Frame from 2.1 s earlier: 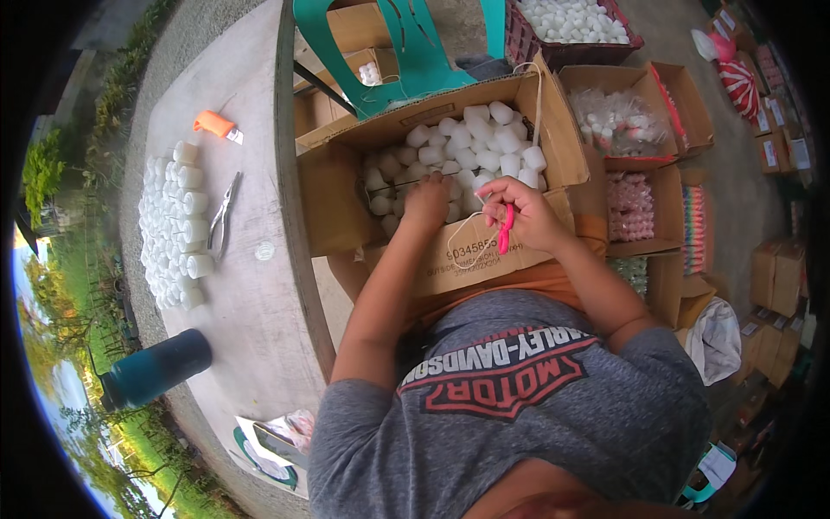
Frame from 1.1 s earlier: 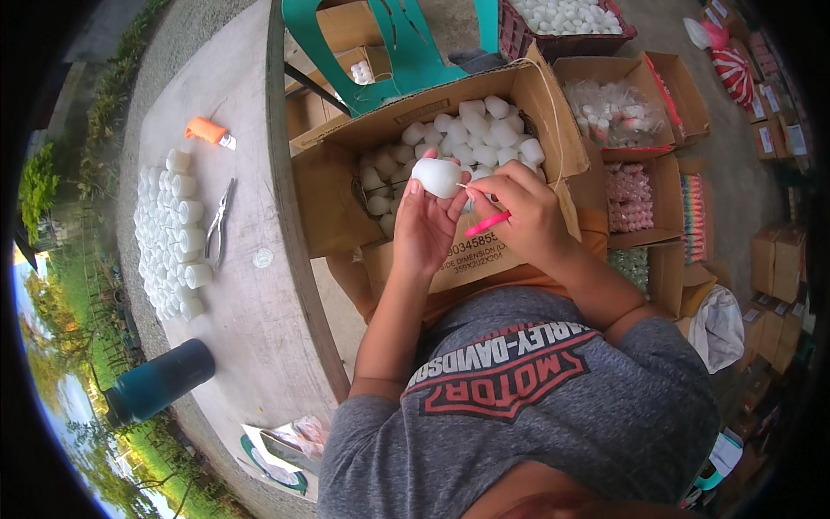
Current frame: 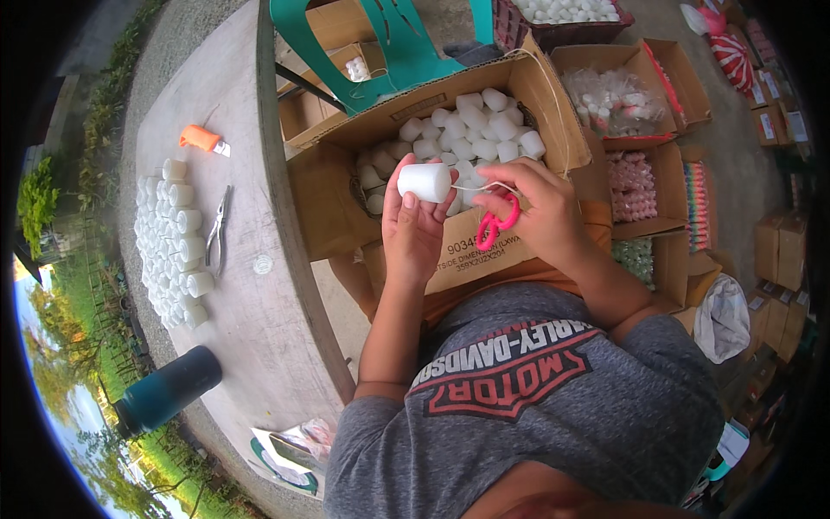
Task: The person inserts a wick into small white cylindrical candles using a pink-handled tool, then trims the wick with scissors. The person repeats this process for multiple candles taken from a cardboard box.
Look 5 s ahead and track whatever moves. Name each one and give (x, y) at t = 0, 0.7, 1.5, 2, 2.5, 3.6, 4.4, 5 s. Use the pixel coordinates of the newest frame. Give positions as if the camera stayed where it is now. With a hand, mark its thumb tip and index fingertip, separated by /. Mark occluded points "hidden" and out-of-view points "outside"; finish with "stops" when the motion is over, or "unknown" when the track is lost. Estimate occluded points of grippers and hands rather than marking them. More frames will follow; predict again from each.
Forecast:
pink-handled scissors: (499, 218) (503, 216) (493, 222) (509, 217) (505, 227) (500, 241) (510, 245) (519, 207)
long white wick string: (569, 153) (580, 164) (583, 166) (463, 204) (518, 141) (518, 133) (479, 156) (480, 198)
small white candle: (424, 182) (425, 184) (421, 204) (447, 227) (438, 230) (434, 229) (425, 236) (457, 254)
left hand: (407, 193)/(407, 155) (410, 193)/(407, 158) (415, 203)/(410, 167) (452, 217)/(455, 211) (463, 216)/(465, 212) (459, 216)/(457, 212) (445, 216)/(443, 212) (474, 230)/(473, 231)
right hand: (479, 196)/(482, 175) (485, 196)/(484, 179) (474, 205)/(465, 181) (484, 200)/(483, 186) (480, 212)/(473, 200) (477, 215)/(476, 200) (481, 221)/(482, 201) (524, 185)/(499, 174)

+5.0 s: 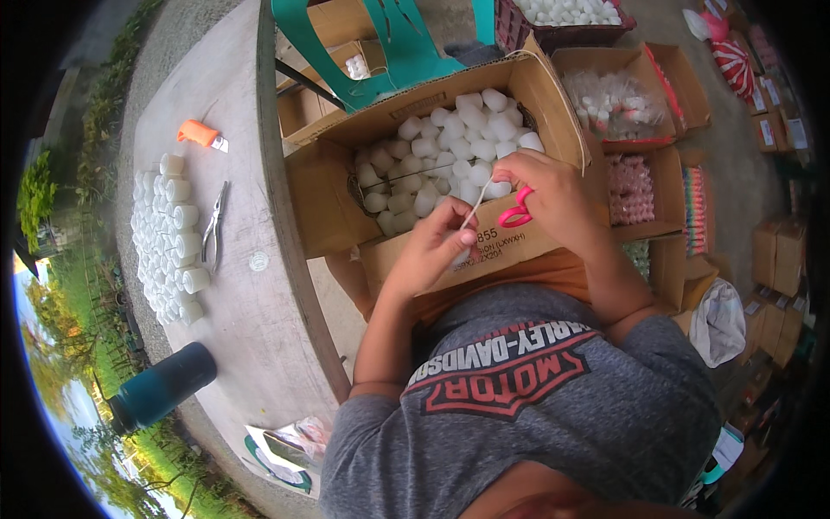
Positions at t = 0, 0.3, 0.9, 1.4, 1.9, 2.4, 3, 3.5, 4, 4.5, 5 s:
pink-handled scissors: (519, 208) (522, 202) (478, 263) (477, 268) (507, 252) (521, 269) (550, 233) (520, 234) (506, 242) (509, 247) (506, 252)
long white wick string: (480, 197) (473, 182) (487, 172) (527, 185) (486, 148) (567, 167) (582, 158) (579, 154) (577, 158) (579, 161) (570, 152)
small white candle: (455, 253) (432, 236) (403, 247) (423, 260) (414, 226) hidden hidden hidden hidden hidden hidden
small white candle: hidden hidden hidden hidden hidden hidden hidden (371, 179) (440, 207) (443, 210) (445, 217)
left hand: (472, 229)/(471, 230) (430, 200)/(425, 179) (395, 239)/(418, 179) (426, 251)/(460, 203) (406, 211)/(420, 177) (461, 253)/(483, 242) (466, 190)/(480, 163) (345, 189)/(376, 158) (451, 220)/(432, 186) (449, 222)/(440, 186) (451, 232)/(447, 188)
right hand: (524, 186)/(499, 174) (519, 181)/(504, 167) (484, 303)/(445, 252) (478, 294)/(461, 269) (492, 271)/(479, 242) (497, 258)/(477, 223) (527, 208)/(527, 196) (495, 213)/(490, 202) (482, 213)/(481, 197) (491, 225)/(486, 209) (487, 223)/(488, 213)

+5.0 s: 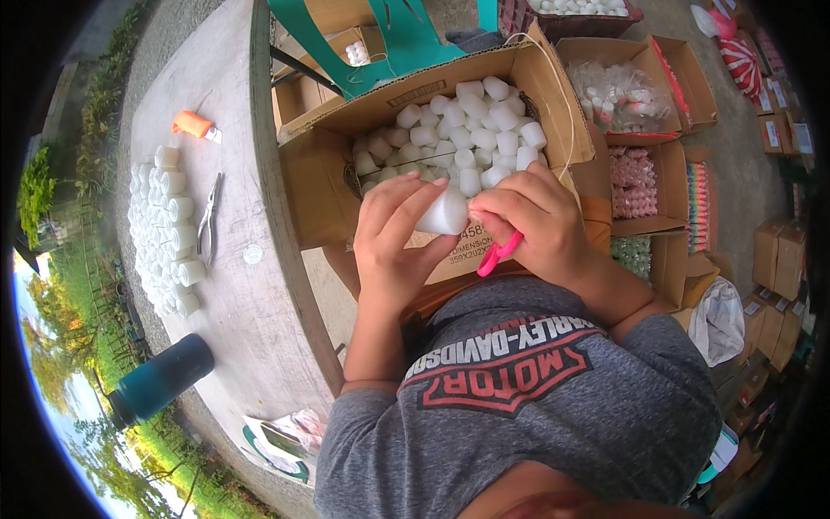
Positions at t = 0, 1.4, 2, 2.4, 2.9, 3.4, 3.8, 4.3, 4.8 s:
pink-handled scissors: (503, 249) (519, 238) (494, 243) (501, 234) (504, 240) (502, 241) (505, 241) (514, 272) (514, 257)
long white wick string: (572, 145) (568, 141) (547, 144) (559, 142) (509, 139) (500, 142) (507, 142) (499, 143) (517, 146)
small white candle: (441, 211) (427, 209) (435, 202) (441, 200) (456, 232) (440, 236) (431, 234) (440, 238) (452, 239)
left hand: (447, 226)/(442, 181) (464, 245)/(410, 177) (438, 220)/(405, 186) (443, 207)/(417, 171) (470, 242)/(466, 196) (469, 221)/(469, 216) (465, 226)/(462, 222) (474, 241)/(470, 234) (473, 226)/(473, 220)
right hand: (485, 218)/(485, 208) (495, 213)/(495, 197) (472, 216)/(474, 205) (478, 215)/(479, 196) (483, 225)/(483, 213) (488, 210)/(487, 199) (474, 229)/(475, 214) (488, 243)/(492, 228) (493, 226)/(495, 214)

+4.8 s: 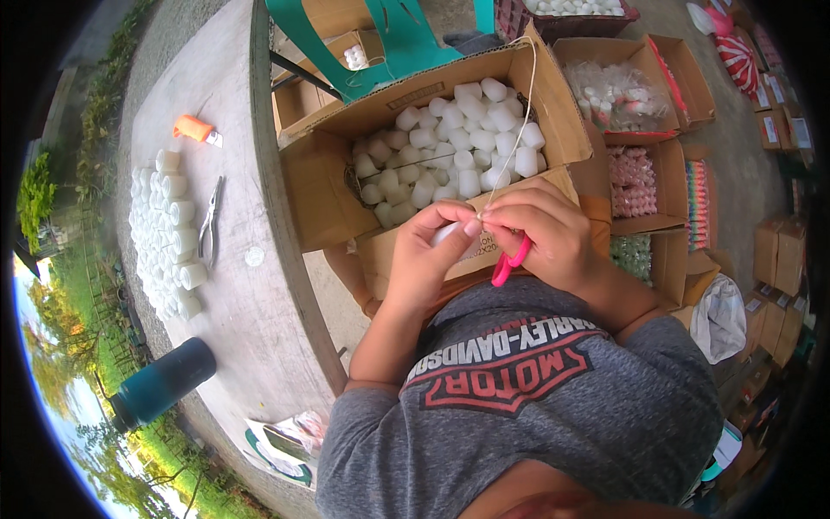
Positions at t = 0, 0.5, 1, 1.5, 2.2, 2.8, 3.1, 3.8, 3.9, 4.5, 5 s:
pink-handled scissors: (515, 256) (512, 255) (487, 295) (517, 249) (551, 334) (483, 264) (485, 259) (513, 269) (512, 251) (510, 201) (491, 211)
long white wick string: (516, 145) (478, 145) (495, 189) (492, 113) (485, 113) (504, 128) (520, 135) (565, 159) (558, 172) (576, 154) (564, 149)
small white candle: (453, 239) (441, 246) (363, 180) (399, 211) (398, 226) (414, 237) (426, 243) (449, 269) (436, 238) hidden hidden
left hand: (473, 225)/(473, 220) (467, 232)/(461, 225) (377, 176)/(323, 155) (396, 197)/(394, 163) (395, 227)/(408, 177) (421, 251)/(438, 197) (432, 255)/(456, 205) (458, 265)/(474, 250) (453, 239)/(469, 225) (468, 168)/(453, 141) (402, 167)/(425, 152)
right hand: (493, 225)/(495, 213) (486, 236)/(491, 221) (478, 271)/(455, 269) (505, 230)/(495, 161) (561, 367)/(472, 338) (483, 305)/(464, 252) (482, 276)/(464, 253) (487, 251)/(471, 218) (503, 229)/(481, 206) (489, 183)/(490, 172) (481, 178)/(474, 162)

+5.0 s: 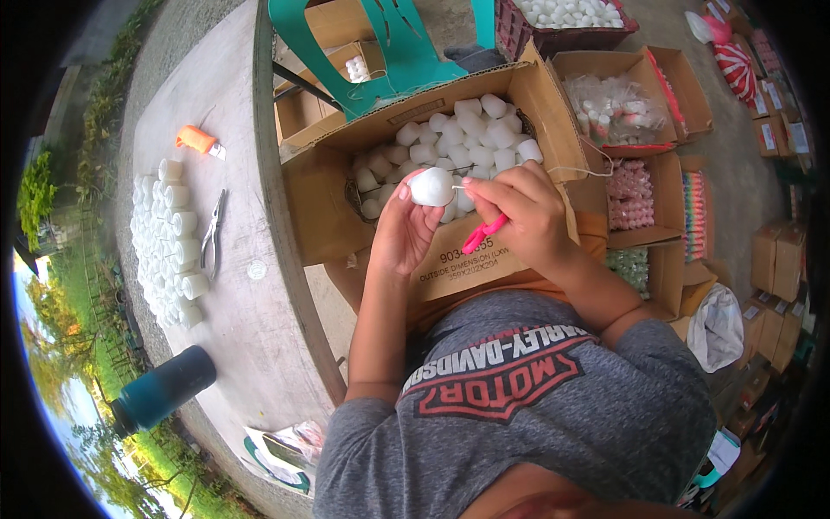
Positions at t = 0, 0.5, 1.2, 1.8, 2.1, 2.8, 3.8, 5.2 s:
pink-handled scissors: (489, 230) (491, 242) (492, 236) (495, 243) (488, 227) (490, 238) (494, 227) (481, 256)
long white wick string: (560, 169) (570, 179) (583, 215) (582, 214) (579, 208) (574, 202) (575, 200) (456, 214)
small white candle: (432, 187) (439, 197) (433, 199) (430, 194) (430, 193) (436, 198) (434, 192) (429, 237)
left hand: (402, 184)/(424, 169) (414, 198)/(424, 175) (409, 203)/(418, 174) (396, 196)/(419, 172) (397, 196)/(420, 172) (415, 202)/(420, 173) (417, 200)/(416, 173) (448, 219)/(455, 216)
right hand: (479, 198)/(472, 182) (484, 212)/(479, 196) (481, 208)/(476, 194) (483, 212)/(479, 202) (483, 209)/(467, 184) (476, 214)/(475, 198) (484, 199)/(484, 190) (472, 220)/(467, 215)

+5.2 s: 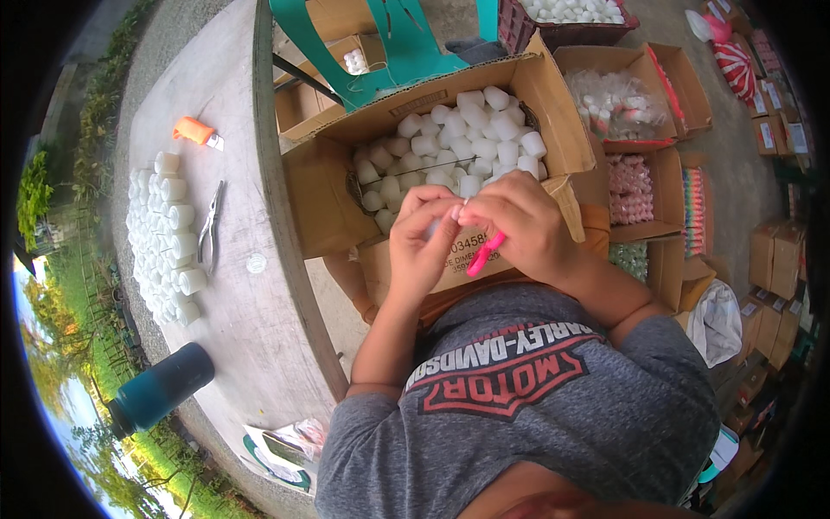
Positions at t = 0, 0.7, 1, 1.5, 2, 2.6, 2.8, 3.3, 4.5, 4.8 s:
pink-handled scissors: (489, 248) (487, 270) (496, 258) (493, 236) (491, 237) (485, 256) (516, 200) (528, 195) (474, 238) (513, 218)
long white wick string: (463, 205) (458, 223) (467, 214) (460, 206) (455, 213) (446, 215) (477, 193) (443, 169) (475, 195) (472, 171)
small white candle: (434, 228) (441, 247) (434, 234) (426, 228) (433, 232) (420, 194) (437, 211) (416, 212) (432, 236) (405, 214)
left hand: (454, 210)/(461, 207) (454, 219)/(456, 224) (464, 223)/(458, 221) (452, 211)/(451, 208) (453, 220)/(449, 211) (428, 184)/(417, 169) (447, 201)/(447, 196) (407, 190)/(414, 170) (431, 232)/(452, 190) (407, 204)/(418, 182)
right hand: (479, 211)/(475, 205) (477, 239)/(481, 234) (480, 227)/(484, 223) (470, 212)/(470, 201) (468, 218)/(471, 203) (475, 238)/(460, 223) (508, 189)/(487, 178) (520, 173)/(490, 158) (477, 255)/(460, 234) (506, 230)/(494, 204)

